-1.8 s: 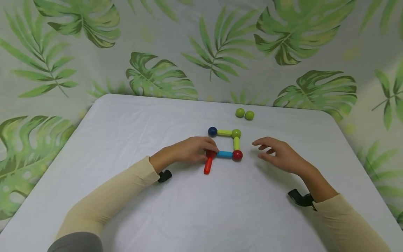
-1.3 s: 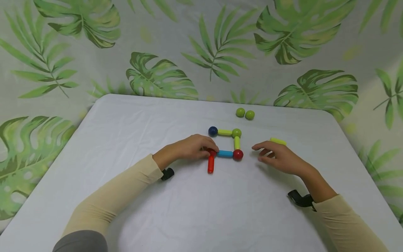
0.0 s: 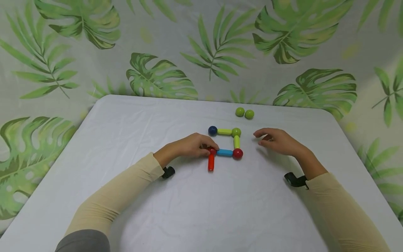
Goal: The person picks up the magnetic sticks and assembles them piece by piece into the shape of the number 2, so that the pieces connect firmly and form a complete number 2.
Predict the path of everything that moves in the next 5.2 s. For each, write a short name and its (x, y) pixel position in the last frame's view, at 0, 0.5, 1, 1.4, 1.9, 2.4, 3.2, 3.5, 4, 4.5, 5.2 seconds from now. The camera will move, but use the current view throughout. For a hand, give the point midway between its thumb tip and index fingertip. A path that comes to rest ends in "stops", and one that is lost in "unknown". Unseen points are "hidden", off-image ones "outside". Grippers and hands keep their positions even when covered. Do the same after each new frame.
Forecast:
green magnetic ball: (249, 115) (249, 115) (249, 115) (251, 117) (251, 118) (254, 121) (255, 152) (246, 165) (227, 182) (219, 179) (213, 175)
right hand: (259, 139) (255, 120) (252, 113) (253, 116) (251, 117) (255, 120) (256, 153) (246, 166) (228, 181) (221, 178) (217, 174)

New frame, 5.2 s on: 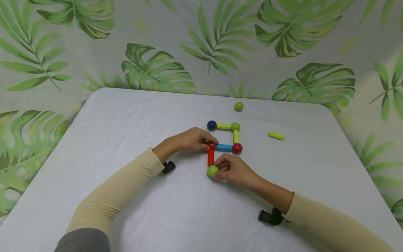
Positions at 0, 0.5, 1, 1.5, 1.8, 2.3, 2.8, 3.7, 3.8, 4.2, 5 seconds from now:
green magnetic ball: (213, 172) (211, 170) (210, 172) (208, 167) stops
left hand: (216, 146) (216, 146) (216, 145) (216, 142) (215, 141) (211, 141) (208, 163) stops
right hand: (217, 170) (214, 169) (225, 162) (227, 157) (227, 157) (232, 160) (266, 154) (278, 147) (280, 143) (279, 134) (273, 139)

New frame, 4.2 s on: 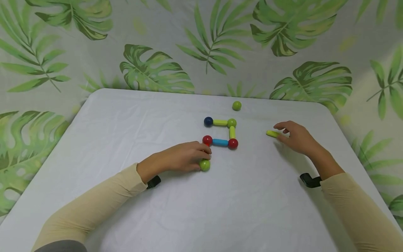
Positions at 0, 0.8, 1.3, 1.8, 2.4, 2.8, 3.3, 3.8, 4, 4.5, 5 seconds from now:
lime green magnetic stick: (274, 134) (271, 138) (267, 147) (250, 160) (235, 167) (228, 168) (222, 166) (218, 166) stops
right hand: (277, 133) (271, 138) (267, 148) (250, 160) (234, 167) (227, 168) (222, 168) (218, 167) (218, 167) (217, 166) (221, 160)

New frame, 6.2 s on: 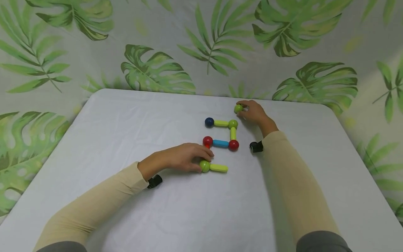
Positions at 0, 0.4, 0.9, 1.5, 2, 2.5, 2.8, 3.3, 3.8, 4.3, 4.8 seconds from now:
green magnetic ball: (239, 109) (239, 109) (240, 109) (240, 110) (247, 107) (255, 113) (254, 130) (252, 163) (242, 169) (235, 169) (236, 165)
right hand: (240, 109) (240, 109) (241, 109) (241, 108) (248, 106) (254, 113) (254, 129) (252, 161) (243, 168) (236, 169) (236, 164)

